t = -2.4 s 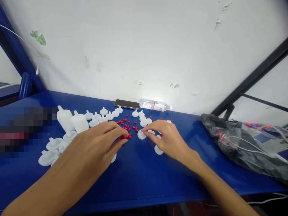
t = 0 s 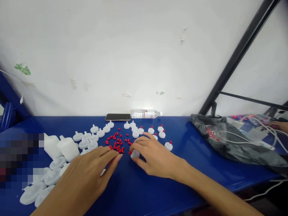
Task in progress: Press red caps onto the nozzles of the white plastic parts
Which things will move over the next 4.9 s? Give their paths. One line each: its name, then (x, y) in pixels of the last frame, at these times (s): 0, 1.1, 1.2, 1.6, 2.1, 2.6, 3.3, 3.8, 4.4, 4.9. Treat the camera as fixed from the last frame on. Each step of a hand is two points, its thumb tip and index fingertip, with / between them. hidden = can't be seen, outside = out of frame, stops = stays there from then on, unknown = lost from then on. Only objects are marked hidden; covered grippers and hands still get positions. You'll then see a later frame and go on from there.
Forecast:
white plastic nozzle lid: (135, 154) (150, 149) (152, 148) (149, 150) (149, 154) stops
white plastic nozzle lid: (135, 134) (135, 134) (135, 134) (135, 134) (135, 134) (134, 134) (108, 143) (109, 146) (111, 148) (111, 149)
small red cap: (130, 153) (143, 155) (142, 154) (147, 152) (152, 148) stops
left hand: (120, 156)/(119, 160) (117, 157)/(118, 161) (118, 157)/(119, 161) (119, 158)/(120, 162) (118, 157)/(119, 161) (104, 150)/(104, 157) (107, 148)/(111, 136) (108, 151)/(114, 141) (110, 154)/(115, 143) (111, 151)/(115, 147)
right hand: (133, 158)/(132, 156) (139, 147)/(142, 147) (142, 154)/(142, 150) (143, 152)/(144, 153) (145, 142)/(146, 144) (131, 129)/(140, 131) (116, 135)/(130, 144) (132, 145)/(135, 144) (133, 144)/(137, 144) (122, 146)/(125, 146)

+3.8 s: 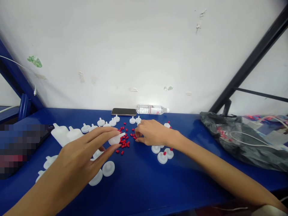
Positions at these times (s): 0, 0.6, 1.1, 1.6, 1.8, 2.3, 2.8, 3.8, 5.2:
white plastic nozzle lid: (115, 139) (117, 141) (117, 142) (116, 143) (115, 142) (117, 144) (121, 143) (139, 123) hidden
small red cap: hidden hidden (127, 136) (125, 137) (125, 138) (127, 138) (133, 129) (139, 120) hidden
left hand: (115, 144)/(121, 135) (116, 146)/(121, 136) (118, 144)/(120, 140) (119, 145)/(122, 139) (120, 144)/(123, 139) (123, 148)/(125, 138) (125, 141)/(127, 129) (100, 132)/(108, 126) (123, 140)/(123, 126)
right hand: (138, 140)/(140, 139) (138, 138)/(142, 139) (128, 139)/(130, 140) (123, 136)/(128, 139) (121, 136)/(128, 141) (122, 130)/(125, 149) (116, 141)/(113, 153) (135, 123)/(136, 127) (123, 135)/(117, 142)

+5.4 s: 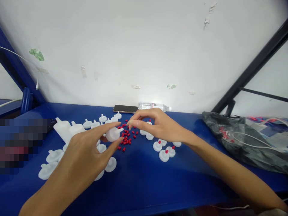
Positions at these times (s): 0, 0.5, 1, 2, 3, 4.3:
white plastic nozzle lid: (114, 134) (114, 136) (114, 136) (119, 137) (141, 108) hidden
left hand: (119, 134)/(122, 124) (115, 136)/(120, 128) (118, 137)/(121, 130) (124, 138)/(131, 125) (110, 130)/(112, 124) (115, 133)/(119, 125)
right hand: (130, 125)/(128, 130) (136, 137)/(136, 138) (128, 138)/(130, 133) (124, 133)/(114, 130) (141, 108)/(145, 113) (142, 114)/(136, 110)

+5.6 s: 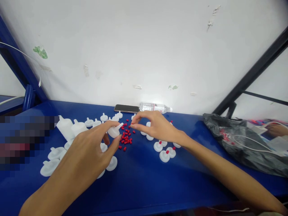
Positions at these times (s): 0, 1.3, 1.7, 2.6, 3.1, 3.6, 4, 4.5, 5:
white plastic nozzle lid: (114, 131) (120, 133) (120, 134) (118, 139) (125, 140) (143, 121) (141, 125) (141, 125) hidden
white plastic nozzle lid: (133, 117) (133, 117) (133, 117) (133, 117) (133, 117) (133, 117) (133, 117) (131, 116) (100, 125)
small red cap: hidden (127, 124) (126, 126) hidden hidden hidden (143, 120) hidden hidden
left hand: (117, 135)/(118, 127) (127, 135)/(131, 118) (128, 138)/(130, 121) (128, 139)/(122, 132) (132, 142)/(133, 128) (113, 137)/(114, 134) (106, 135)/(109, 131) (106, 130)/(110, 128) (113, 128)/(111, 118)
right hand: (132, 126)/(133, 127) (126, 126)/(128, 123) (125, 128)/(127, 127) (119, 158)/(114, 131) (123, 131)/(124, 130) (141, 118)/(141, 118) (138, 114)/(136, 119) (137, 113)/(130, 113) (130, 125)/(120, 127)

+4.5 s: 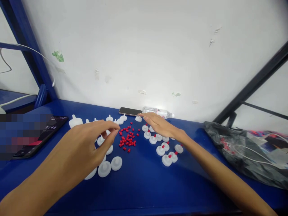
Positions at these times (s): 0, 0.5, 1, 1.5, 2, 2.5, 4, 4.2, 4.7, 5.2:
white plastic nozzle lid: (139, 119) (115, 125) (117, 127) (119, 129) (124, 132) (126, 132) (132, 136) (135, 136) (135, 137) (130, 134)
small red cap: hidden hidden hidden (135, 126) (134, 129) (135, 129) (141, 133) (144, 135) (143, 137) hidden
left hand: (118, 130)/(119, 128) (125, 129)/(121, 120) (122, 132)/(123, 118) (123, 132)/(124, 121) (128, 135)/(128, 124) (130, 135)/(132, 125) (134, 139)/(139, 128) (132, 138)/(140, 129) (129, 138)/(140, 130) (133, 136)/(133, 127)
right hand: (143, 117)/(136, 116) (139, 127)/(129, 128) (140, 134)/(138, 137) (136, 127)/(134, 128) (135, 129)/(133, 130) (135, 131)/(131, 129) (143, 132)/(137, 125) (144, 134)/(125, 125) (144, 136)/(124, 125) (134, 134)/(131, 125)

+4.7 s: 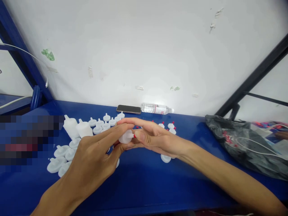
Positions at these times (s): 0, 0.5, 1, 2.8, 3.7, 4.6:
white plastic nozzle lid: (126, 136) (123, 133) (135, 140) (149, 145) stops
white plastic nozzle lid: hidden hidden (106, 126) (107, 129) (119, 138) (125, 136)
small red cap: hidden hidden hidden (133, 140) (128, 131) hidden
left hand: (123, 137)/(134, 128) (127, 135)/(128, 125) (127, 143)/(125, 127) (112, 130)/(113, 128) (127, 139)/(127, 131) (135, 137)/(133, 129)
right hand: (134, 135)/(116, 123) (125, 133)/(124, 124) (135, 134)/(141, 140) (136, 139)/(135, 140) (125, 130)/(129, 130) (124, 136)/(127, 127)

